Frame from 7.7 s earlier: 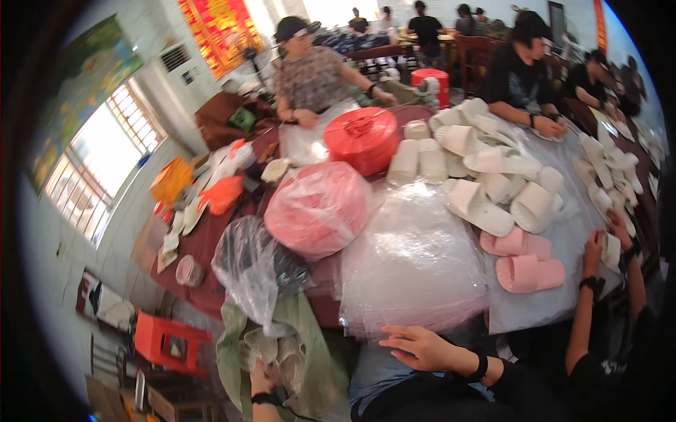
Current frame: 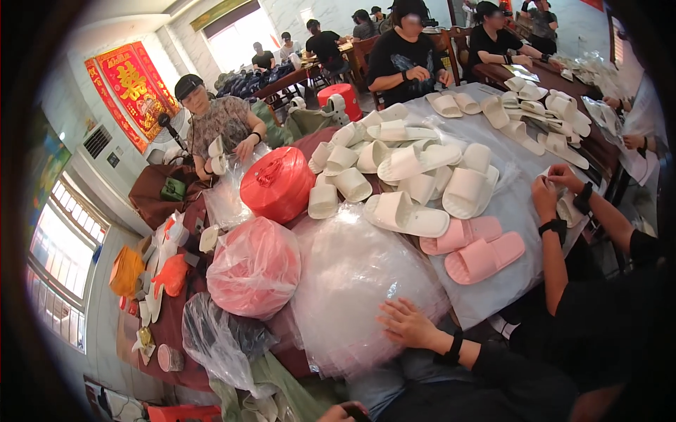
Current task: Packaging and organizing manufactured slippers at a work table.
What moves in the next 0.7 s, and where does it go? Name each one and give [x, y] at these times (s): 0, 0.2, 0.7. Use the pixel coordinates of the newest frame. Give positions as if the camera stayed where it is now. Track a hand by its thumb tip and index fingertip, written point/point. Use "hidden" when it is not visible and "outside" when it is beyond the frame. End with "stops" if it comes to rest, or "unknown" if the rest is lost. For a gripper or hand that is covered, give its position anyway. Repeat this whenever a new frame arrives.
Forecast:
right hand: [386, 333]/[379, 318] [386, 333]/[379, 318] [381, 365]/[369, 339]

